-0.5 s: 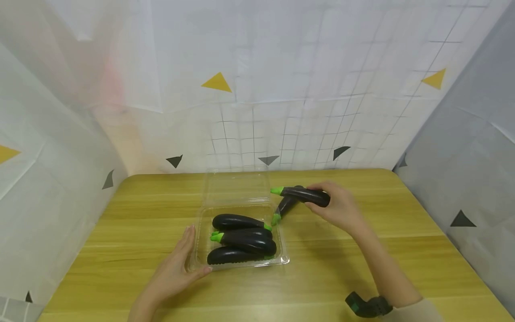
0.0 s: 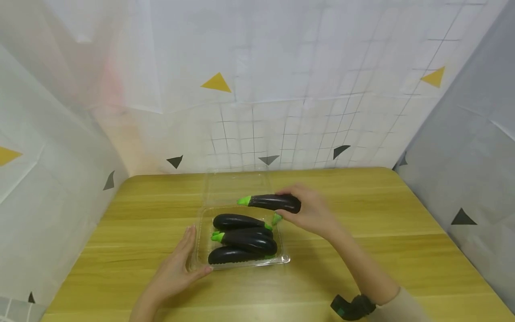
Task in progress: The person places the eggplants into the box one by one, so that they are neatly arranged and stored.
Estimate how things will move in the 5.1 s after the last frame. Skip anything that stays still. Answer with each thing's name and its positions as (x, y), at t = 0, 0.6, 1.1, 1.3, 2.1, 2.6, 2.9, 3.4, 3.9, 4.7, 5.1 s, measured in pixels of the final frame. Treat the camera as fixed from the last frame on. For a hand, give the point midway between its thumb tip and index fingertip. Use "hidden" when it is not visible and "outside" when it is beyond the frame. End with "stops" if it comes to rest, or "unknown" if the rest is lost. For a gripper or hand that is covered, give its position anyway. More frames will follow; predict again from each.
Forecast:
dark purple eggplant with green stem: (271, 202) (251, 205) (242, 211) (241, 216) (245, 222) stops
right hand: (282, 205) (262, 208) (254, 214) (252, 217) (261, 213) (276, 209) (284, 205) (294, 197) (296, 195) (294, 199) (299, 201)

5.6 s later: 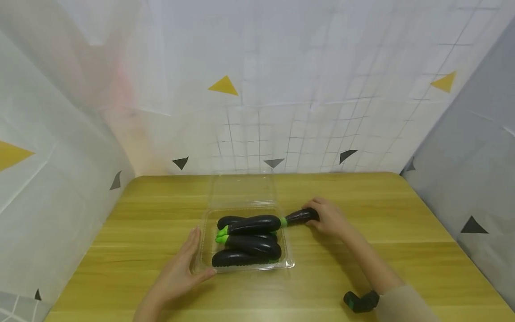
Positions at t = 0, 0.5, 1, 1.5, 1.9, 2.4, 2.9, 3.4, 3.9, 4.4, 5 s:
dark purple eggplant with green stem: (299, 216) (306, 213) (302, 200) (281, 202) (264, 203) (248, 205) (244, 204) (245, 211) (247, 212) stops
right hand: (310, 216) (317, 216) (313, 204) (293, 206) (277, 206) (261, 206) (256, 206) (256, 209) (259, 204) (271, 196) (278, 192)

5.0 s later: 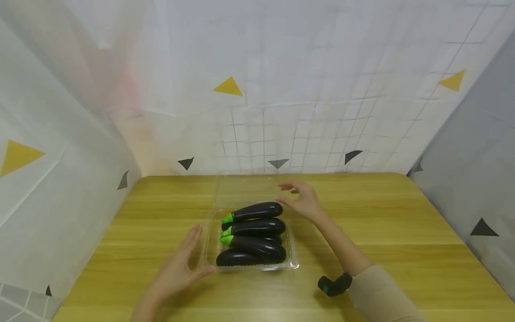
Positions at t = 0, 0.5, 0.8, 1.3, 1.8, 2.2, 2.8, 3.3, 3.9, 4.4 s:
clear plastic hinged box lid: (247, 191) (247, 191) (247, 191) (247, 191) (247, 191) (248, 183) (247, 175) (247, 176) (245, 178) (247, 183)
left hand: (213, 245) (210, 222) (214, 214) (217, 203) (219, 196) (218, 197) (215, 200) (215, 203) (209, 190) (210, 193)
right hand: (283, 192) (284, 194) (285, 195) (286, 195) (287, 196) (288, 196) (290, 193) (293, 189) (294, 191) (296, 179)

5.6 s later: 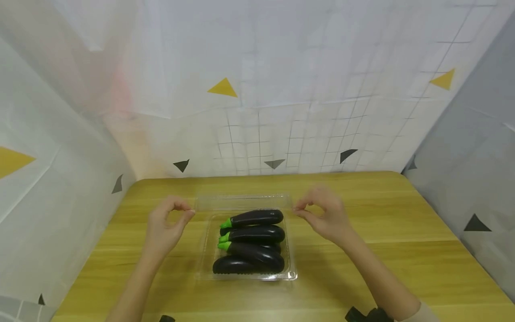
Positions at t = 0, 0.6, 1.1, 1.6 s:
clear plastic hinged box lid: (245, 207) (249, 229) (251, 240) (250, 241)
left hand: (197, 211) (203, 260) (212, 278) (209, 276)
right hand: (301, 212) (306, 251) (306, 262) (305, 266)

